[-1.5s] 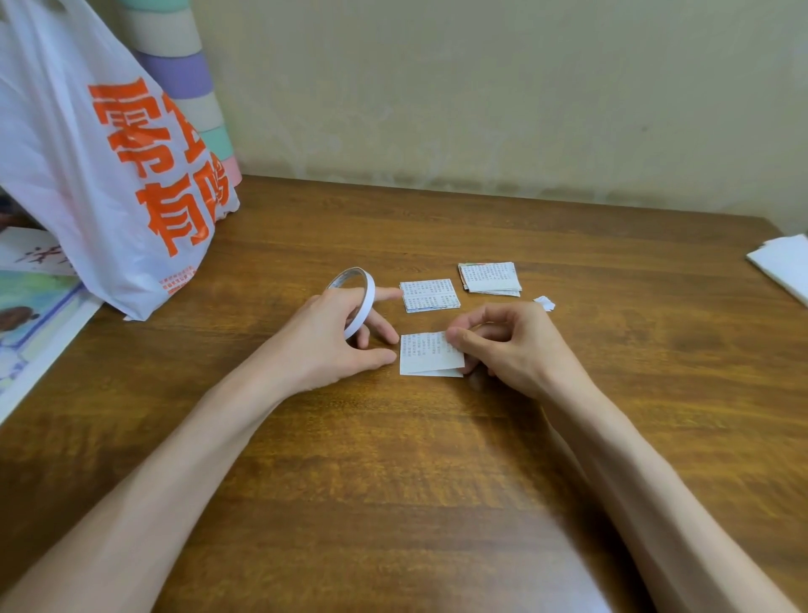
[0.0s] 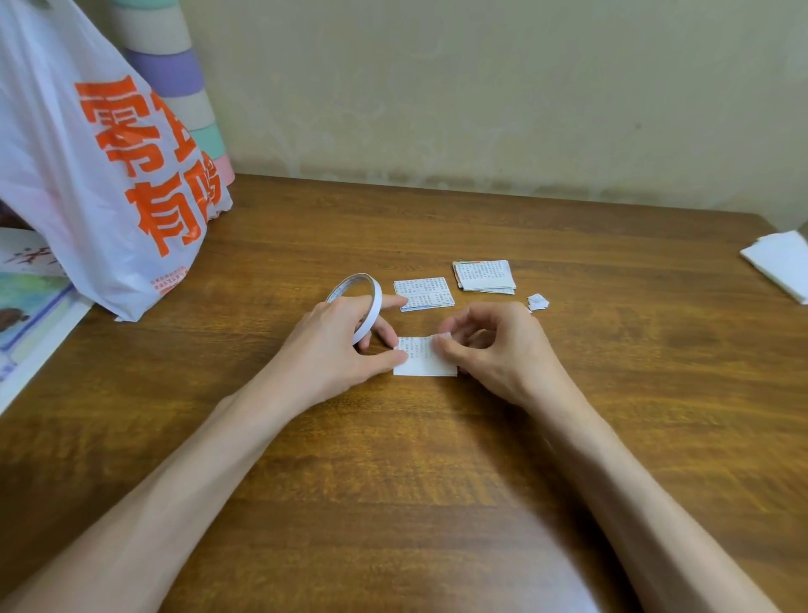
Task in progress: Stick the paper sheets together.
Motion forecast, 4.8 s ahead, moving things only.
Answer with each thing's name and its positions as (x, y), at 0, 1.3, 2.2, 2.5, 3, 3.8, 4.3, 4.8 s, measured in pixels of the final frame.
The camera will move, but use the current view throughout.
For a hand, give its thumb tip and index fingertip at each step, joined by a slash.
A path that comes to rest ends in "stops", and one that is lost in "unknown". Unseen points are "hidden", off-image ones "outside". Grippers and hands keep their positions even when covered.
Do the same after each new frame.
white tape roll: (355, 307) (354, 308) (356, 297) (360, 298) (364, 299) (361, 297) (350, 292) (370, 279)
printed paper sheets stuck together: (425, 355) (426, 356) (414, 325) (425, 311) (420, 312) (414, 313) (400, 304) (482, 261)
left hand: (409, 352)/(408, 308) (428, 362)/(409, 331) (408, 307)/(412, 313) (412, 306)/(412, 307) (408, 300)/(407, 313) (408, 300)/(405, 316) (398, 292)/(393, 303) (377, 274)/(405, 292)
right hand: (438, 339)/(447, 343) (452, 335)/(455, 314) (412, 321)/(424, 328) (427, 310)/(425, 313) (433, 304)/(421, 317) (421, 307)/(433, 333) (418, 312)/(427, 322) (508, 260)/(511, 256)

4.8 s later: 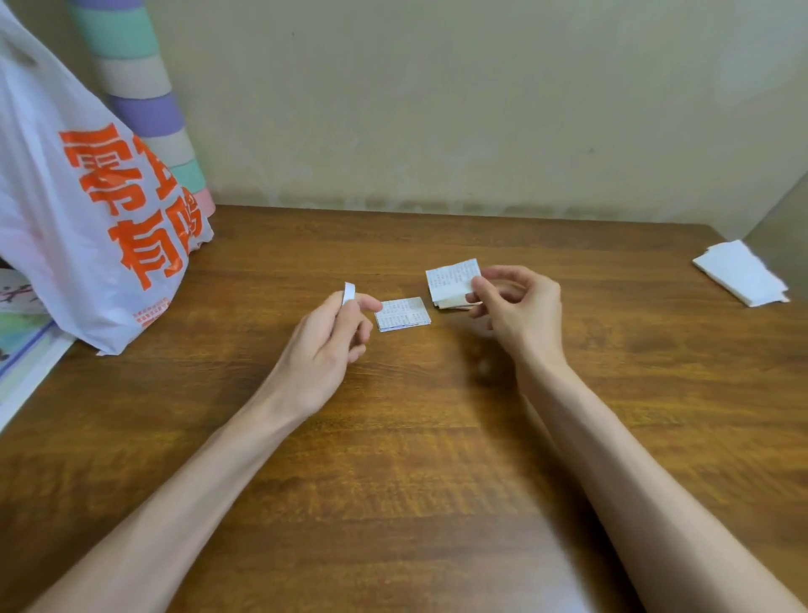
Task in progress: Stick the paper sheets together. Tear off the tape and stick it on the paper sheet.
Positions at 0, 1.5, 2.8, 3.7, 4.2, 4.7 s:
white tape roll: (347, 303) (360, 301) (360, 320) (372, 321) (370, 356) (339, 320)
small piece of double-sided tape: hidden hidden hidden (409, 277) (387, 299) (388, 282)
left hand: (354, 298)/(382, 313) (381, 322)/(387, 350) (368, 313)/(385, 334) (358, 297)/(363, 335) (391, 322)/(419, 386) (352, 283)/(389, 275)
right hand: (478, 279)/(481, 275) (400, 315)/(387, 283) (406, 312)/(400, 276) (416, 285)/(410, 285) (403, 306)/(394, 303) (437, 281)/(391, 285)

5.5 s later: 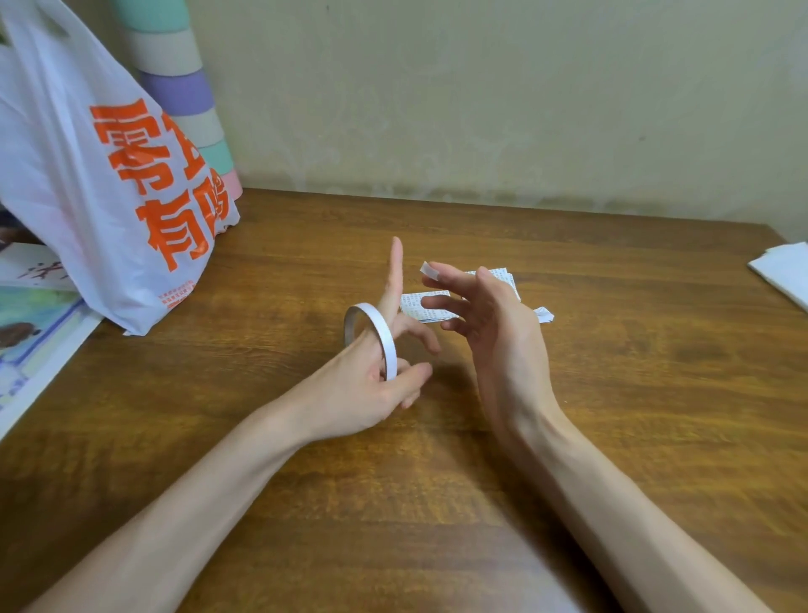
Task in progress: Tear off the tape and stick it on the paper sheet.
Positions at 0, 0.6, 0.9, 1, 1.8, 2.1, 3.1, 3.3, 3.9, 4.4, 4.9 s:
white tape roll: (371, 341) (310, 315) (306, 313) (307, 313) (307, 310) stops
small piece of double-sided tape: (429, 270) (402, 273) (392, 276) (391, 277) (393, 276) (391, 279) (388, 283) (387, 285) (405, 304) (412, 299) (419, 292)
left hand: (432, 368)/(393, 235) (396, 289)/(395, 299) (390, 287)/(394, 292) (393, 289)/(399, 297) (388, 288)/(401, 299) (386, 294)/(397, 307) (387, 299)/(387, 304) (386, 302)/(386, 307) (398, 316)/(398, 319) (389, 287)/(393, 293) (392, 291)/(397, 296)
right hand: (482, 275)/(433, 274) (463, 280)/(407, 276) (455, 285)/(399, 276) (451, 286)/(398, 278) (454, 285)/(398, 277) (453, 287)/(398, 279) (443, 294)/(395, 285) (449, 290)/(396, 286) (474, 283)/(406, 310) (422, 311)/(418, 304) (440, 296)/(418, 303)

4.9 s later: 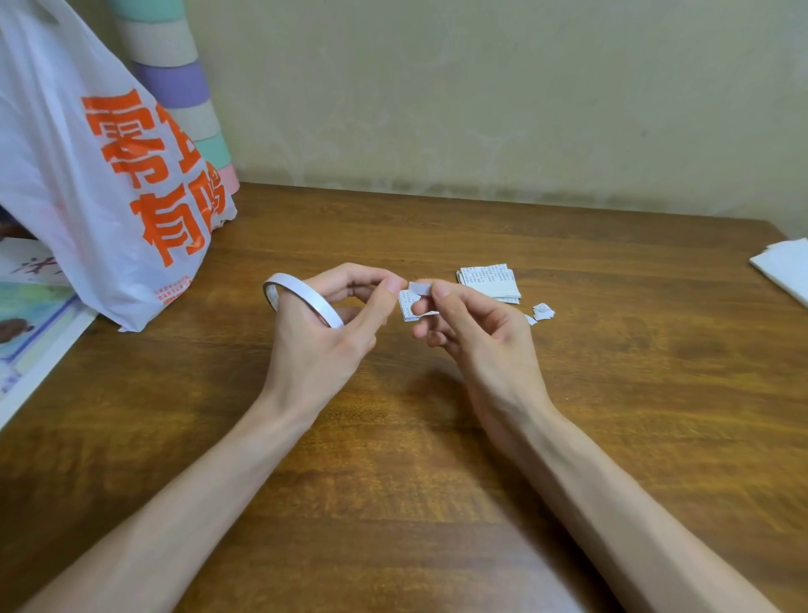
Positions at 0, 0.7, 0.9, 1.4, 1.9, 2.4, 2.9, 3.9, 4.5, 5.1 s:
white tape roll: (302, 303) (309, 305) (308, 308) (292, 311) (290, 313) (287, 315) (290, 315) (287, 311) (290, 310) (306, 311)
small piece of double-sided tape: (419, 288) (418, 298) (416, 290) (398, 285) stops
left hand: (392, 287)/(396, 292) (399, 293)/(403, 300) (409, 303)/(406, 304) (399, 297)/(392, 292) (394, 299)/(389, 289) (387, 298)/(384, 288) (389, 298)/(389, 279) (385, 290)/(385, 279) (384, 287)/(389, 289) (389, 288)/(400, 293)
right hand: (441, 292)/(418, 299) (433, 310)/(420, 306) (430, 313)/(415, 297) (426, 328)/(399, 293) (429, 327)/(392, 298) (431, 328)/(390, 297) (434, 325)/(389, 296) (424, 326)/(390, 293) (423, 327)/(394, 282) (426, 328)/(394, 275)

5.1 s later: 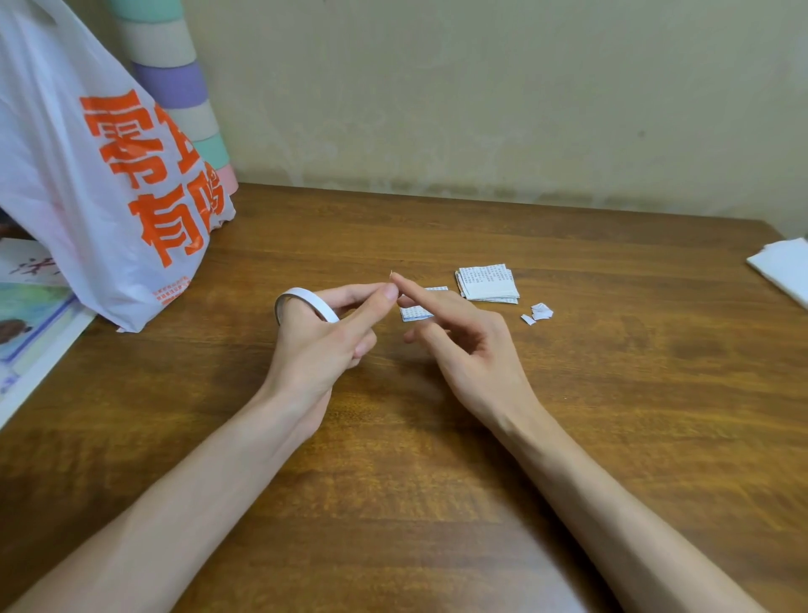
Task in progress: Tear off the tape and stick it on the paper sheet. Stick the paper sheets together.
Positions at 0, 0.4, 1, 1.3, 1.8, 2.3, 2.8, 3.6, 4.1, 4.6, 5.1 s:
white tape roll: (306, 311) (304, 307) (303, 305) (302, 305) (301, 304) (301, 304) (301, 304) (300, 307) (308, 309) (310, 310) (330, 319)
small piece of double-sided tape: (394, 281) (397, 281) (395, 281) (394, 278) (393, 277) (393, 278) (394, 278) (392, 286) (398, 298) (422, 275) (523, 280)
white tape backing scrap: hidden hidden hidden hidden hidden hidden hidden hidden (400, 303) (411, 314) (529, 317)
left hand: (388, 288)/(399, 293) (388, 287)/(399, 292) (387, 285)/(396, 294) (387, 283)/(398, 290) (384, 283)/(393, 287) (383, 283)/(394, 287) (385, 283)/(396, 289) (386, 295)/(387, 301) (396, 304)/(395, 312) (398, 316)/(398, 325) (411, 314)/(421, 319)
right hand: (425, 328)/(393, 275) (427, 322)/(396, 278) (428, 325)/(397, 281) (425, 325)/(397, 281) (426, 325)/(395, 278) (426, 324)/(395, 278) (426, 324)/(395, 278) (426, 329)/(392, 281) (439, 308)/(400, 309) (426, 312)/(423, 282) (534, 301)/(521, 283)

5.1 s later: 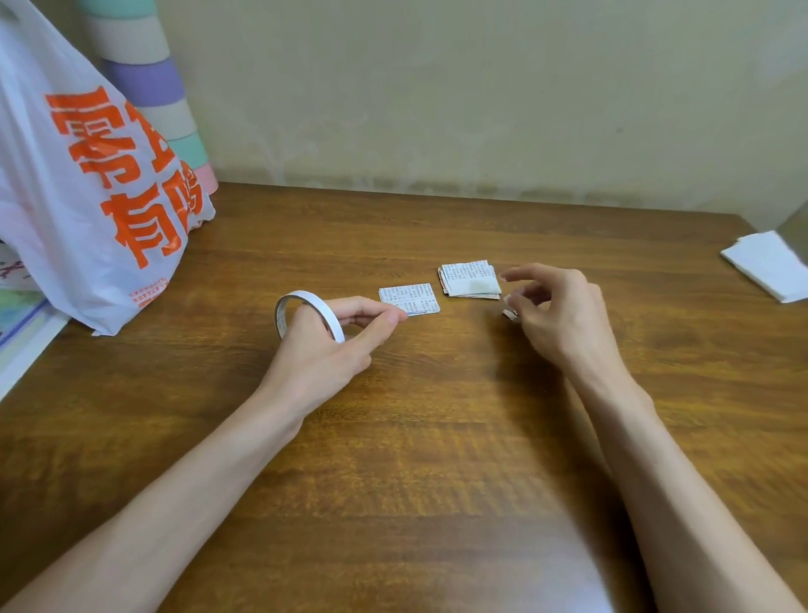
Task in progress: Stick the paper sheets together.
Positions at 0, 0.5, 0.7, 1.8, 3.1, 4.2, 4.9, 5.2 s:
white tape roll: (309, 317) (302, 314) (287, 309) (283, 307) (291, 309) (305, 316) (292, 310) (292, 310)
printed paper sheet: (409, 300) (409, 300) (409, 300) (400, 291) (401, 329) (413, 365) stops
small piece of double-sided tape: (504, 276) (490, 269) (413, 267) (401, 267) (414, 285) (419, 309) (392, 297) (395, 296)
left hand: (391, 311)/(402, 315) (383, 305)/(391, 305) (364, 292)/(372, 290) (362, 290)/(368, 285) (389, 323)/(383, 326) (396, 331)/(398, 304) (394, 308)/(391, 292) (393, 308)/(392, 295)
right hand: (515, 296)/(502, 278) (502, 295)/(490, 272) (419, 303)/(414, 265) (412, 283)/(402, 260) (412, 322)/(415, 284) (433, 328)/(422, 318) (424, 348)/(389, 307) (422, 342)/(390, 303)

